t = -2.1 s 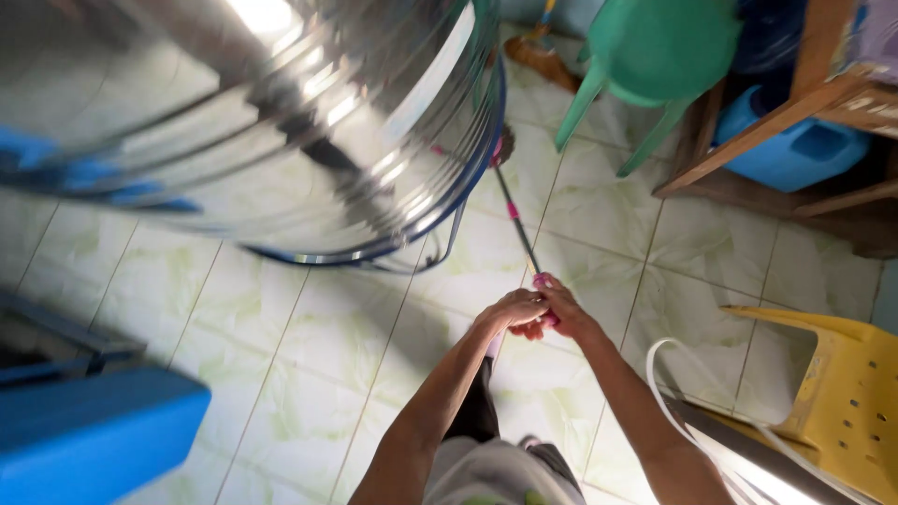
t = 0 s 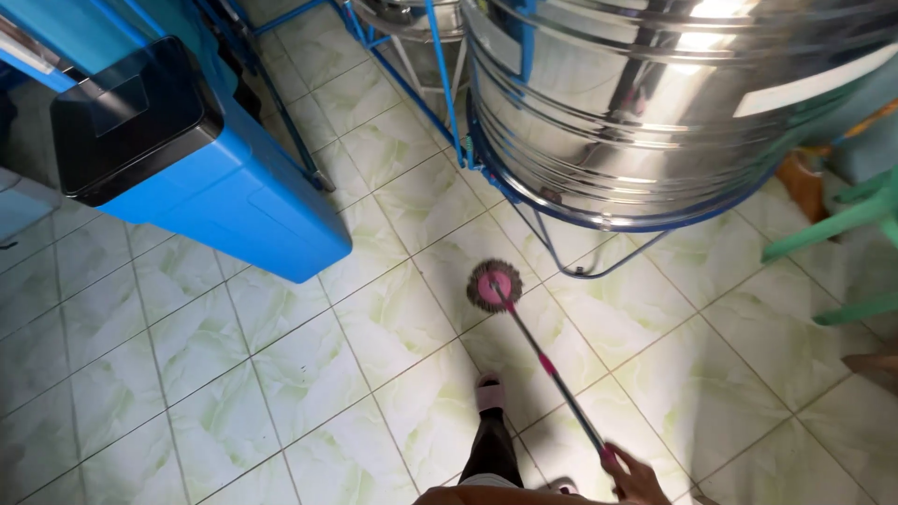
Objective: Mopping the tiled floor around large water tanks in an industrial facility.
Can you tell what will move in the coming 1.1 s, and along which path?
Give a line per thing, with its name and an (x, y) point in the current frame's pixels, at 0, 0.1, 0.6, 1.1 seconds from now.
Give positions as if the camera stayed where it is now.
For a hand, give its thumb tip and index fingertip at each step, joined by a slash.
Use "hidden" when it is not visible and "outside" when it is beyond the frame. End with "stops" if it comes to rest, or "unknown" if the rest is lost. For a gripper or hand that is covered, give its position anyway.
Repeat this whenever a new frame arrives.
spin mop with pink head and handle: (547, 365) (536, 341) (496, 256) (510, 286)
left hand: outside/(703, 461) (682, 492)/(693, 448) (641, 384)/(658, 336) (552, 327)/(548, 346)
right hand: (604, 466)/(607, 449) (583, 423)/(588, 409) (542, 318)/(542, 307) (564, 353)/(563, 345)

